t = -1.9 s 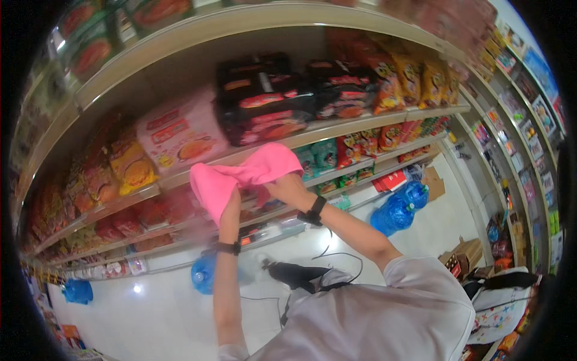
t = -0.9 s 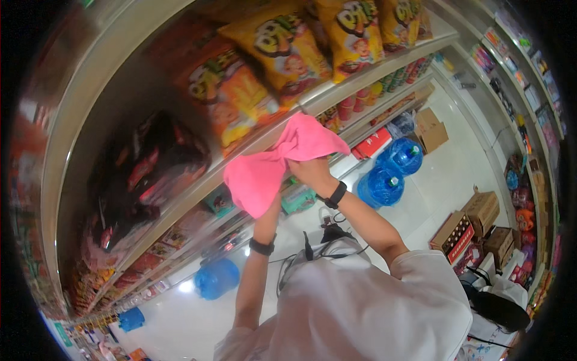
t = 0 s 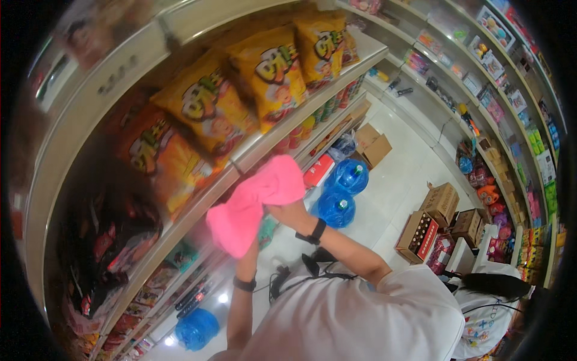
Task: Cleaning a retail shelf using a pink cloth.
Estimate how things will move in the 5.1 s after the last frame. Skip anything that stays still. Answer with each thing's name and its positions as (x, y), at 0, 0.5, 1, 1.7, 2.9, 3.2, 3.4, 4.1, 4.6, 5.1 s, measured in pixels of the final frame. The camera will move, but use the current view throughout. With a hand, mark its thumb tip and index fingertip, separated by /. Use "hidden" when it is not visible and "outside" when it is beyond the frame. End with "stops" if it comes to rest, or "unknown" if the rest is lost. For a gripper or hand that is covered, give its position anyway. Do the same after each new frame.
pink cleaning cloth: (255, 199) (354, 181) (409, 162) (450, 132) (453, 67) (436, 61) (428, 53) (406, 39) (391, 27) (387, 34)
left hand: (255, 231)/(252, 223) (333, 226)/(330, 215) (410, 177)/(410, 164) (447, 137)/(445, 128) (452, 72)/(450, 64) (432, 65)/(430, 58) (423, 54)/(420, 47) (396, 39)/(397, 35) (385, 26)/(384, 26) (381, 31)/(381, 29)
right hand: (265, 198)/(267, 184) (370, 176)/(371, 165) (411, 165)/(409, 157) unknown

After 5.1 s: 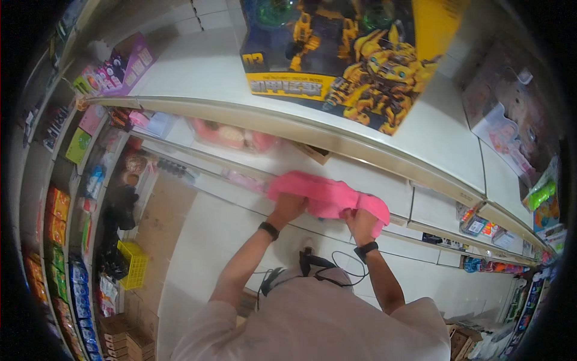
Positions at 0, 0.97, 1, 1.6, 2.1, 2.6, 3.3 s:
pink cleaning cloth: (328, 196) (224, 159) (220, 159) (221, 155) (222, 156) (214, 157) (211, 156)
left hand: (309, 200)/(308, 188) (221, 165)/(225, 151) (218, 163)/(222, 149) (227, 165)/(228, 158) (227, 164)/(230, 159) (222, 164)/(222, 159) (219, 160)/(218, 154)
right hand: (348, 207)/(355, 203) (219, 175)/(227, 164) (216, 176)/(224, 166) (103, 225)/(95, 220) (102, 220)/(96, 218) (106, 219)/(101, 217) (115, 223)/(112, 223)

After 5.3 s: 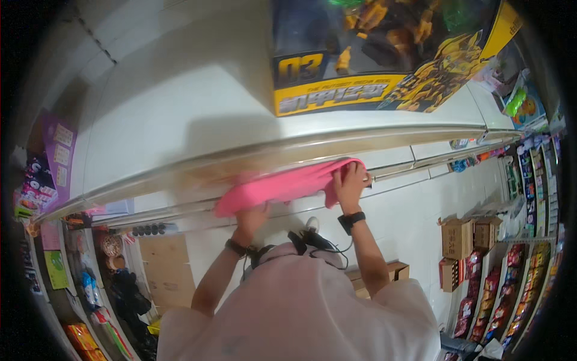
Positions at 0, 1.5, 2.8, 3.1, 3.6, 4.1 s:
pink cleaning cloth: (288, 185) (223, 196) (313, 179) stops
left hand: (267, 197)/(259, 198) (218, 205)/(213, 189) (319, 193)/(316, 180) (323, 193)/(319, 182) (322, 196)/(319, 185) (310, 212)/(310, 188)
right hand: (336, 168)/(348, 161) (219, 204)/(227, 194) (322, 186)/(326, 172) (326, 184)/(330, 170) (322, 184)/(328, 166) (321, 177)/(329, 161)

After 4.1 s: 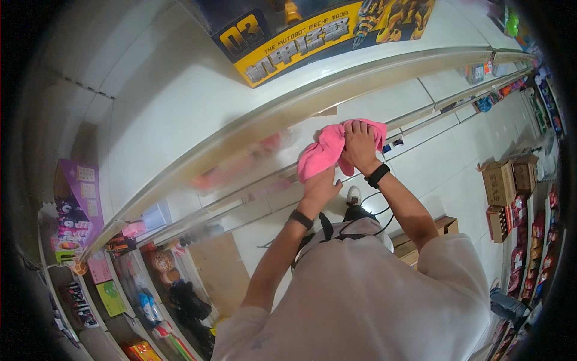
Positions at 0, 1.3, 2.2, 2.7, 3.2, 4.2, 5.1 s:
pink cleaning cloth: (334, 145) (336, 142) (313, 151) (331, 140) (389, 117) (318, 144) (382, 119)
left hand: (340, 180)/(334, 155) (343, 152)/(329, 131) (321, 170)/(313, 155) (354, 159)/(341, 136) (394, 133)/(387, 117) (323, 154)/(311, 146) (387, 126)/(379, 119)
right hand: (343, 142)/(347, 124) (346, 148)/(346, 134) (317, 157)/(319, 142) (335, 152)/(333, 140) (395, 130)/(396, 115) (315, 154)/(315, 142) (383, 128)/(381, 115)

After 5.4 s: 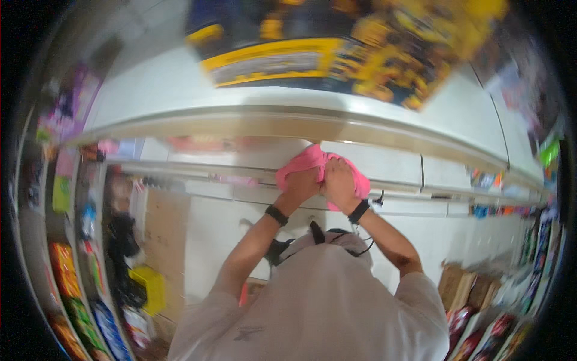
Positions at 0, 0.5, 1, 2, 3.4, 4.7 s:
pink cleaning cloth: (321, 168) (251, 169) (201, 179) (225, 125) (325, 128) (497, 179)
left hand: (324, 178)/(315, 172) (259, 175)/(257, 172) (205, 187)/(200, 159) (232, 132)/(235, 118) (319, 140)/(311, 95) (503, 200)/(510, 178)
right hand: (324, 180)/(327, 167) (262, 176)/(260, 165) (212, 185)/(208, 175) (241, 134)/(253, 104) (339, 141)/(339, 126) (511, 169)/(515, 166)

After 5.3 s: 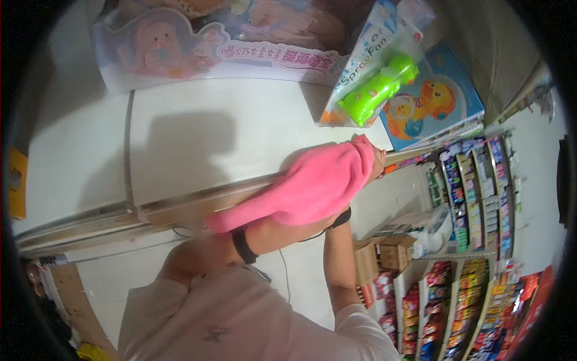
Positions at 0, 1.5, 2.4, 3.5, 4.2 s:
pink cleaning cloth: (311, 186) (324, 177) (329, 180) (148, 221) (145, 210)
left hand: (340, 198)/(348, 177) (344, 175)/(343, 167) (300, 183)/(305, 165) (103, 219)/(109, 191) (95, 204)/(102, 184)
right hand: (342, 149)/(360, 143) (316, 198)/(319, 178) (346, 167)/(336, 157) (166, 191)/(156, 174) (157, 186)/(152, 187)

